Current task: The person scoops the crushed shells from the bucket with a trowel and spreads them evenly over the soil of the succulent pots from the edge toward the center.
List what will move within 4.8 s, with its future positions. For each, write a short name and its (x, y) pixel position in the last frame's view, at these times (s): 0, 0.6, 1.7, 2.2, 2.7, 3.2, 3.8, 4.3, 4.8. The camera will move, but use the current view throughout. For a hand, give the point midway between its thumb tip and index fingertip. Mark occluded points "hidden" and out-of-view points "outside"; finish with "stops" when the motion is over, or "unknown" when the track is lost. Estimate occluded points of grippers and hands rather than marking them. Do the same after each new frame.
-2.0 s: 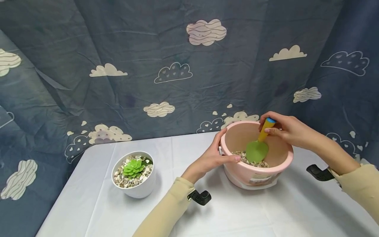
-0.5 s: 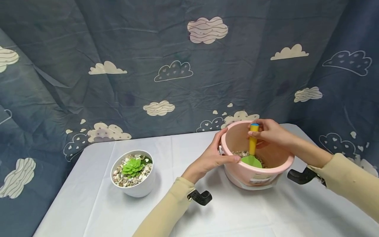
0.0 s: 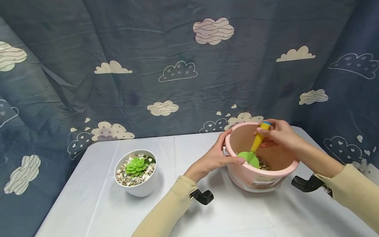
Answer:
green trowel with yellow handle: (254, 149) (265, 145) (277, 144) (277, 141) (269, 139) (258, 138) (236, 135) (226, 135) (219, 136)
left hand: (242, 143) (241, 143) (241, 142) (240, 143) (230, 143) (216, 146) (194, 148) (162, 147) (137, 157)
right hand: (261, 128) (282, 124) (306, 129) (310, 127) (302, 126) (290, 124) (267, 120) (257, 119) (250, 119)

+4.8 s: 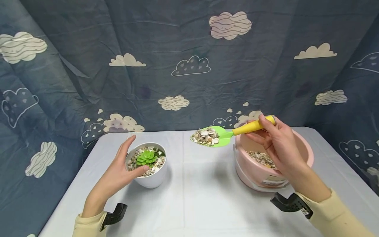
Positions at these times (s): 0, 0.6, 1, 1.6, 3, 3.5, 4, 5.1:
green trowel with yellow handle: (231, 133) (226, 134) (214, 137) (196, 140) (181, 140) (177, 138) (175, 137) (173, 136)
left hand: (148, 150) (145, 158) stops
right hand: (265, 117) (257, 119) (243, 121) (225, 123) (205, 126) (202, 127) (199, 126) (196, 126)

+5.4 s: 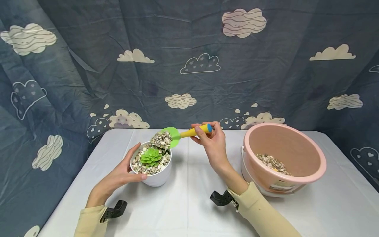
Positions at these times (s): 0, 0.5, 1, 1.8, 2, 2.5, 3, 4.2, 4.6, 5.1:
green trowel with yellow handle: (179, 136) (181, 136) (180, 134) (179, 132) (180, 133) (180, 134) (178, 137) (169, 139) (165, 139) (164, 140)
right hand: (204, 126) (206, 125) (204, 123) (205, 121) (206, 122) (207, 122) (204, 121) (189, 120) (184, 118) (183, 117)

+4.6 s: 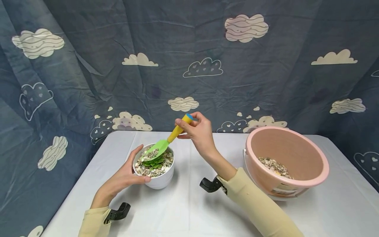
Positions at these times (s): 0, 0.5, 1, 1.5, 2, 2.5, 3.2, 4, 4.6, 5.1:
green trowel with yellow handle: (168, 141) (167, 142) (168, 141) (174, 140) (178, 145) (179, 146) (192, 144) (238, 135) (270, 129) (296, 124)
right hand: (186, 121) (185, 120) (190, 119) (198, 122) (202, 128) (208, 131) (226, 132) (280, 123) (316, 116) (346, 113)

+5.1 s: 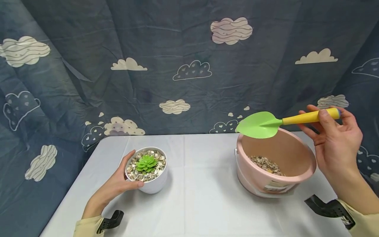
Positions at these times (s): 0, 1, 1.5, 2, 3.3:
green trowel with yellow handle: (282, 122) (276, 148) (274, 154) (271, 155) (264, 154)
right hand: (327, 110) (292, 121) (279, 130) (277, 130) (270, 127)

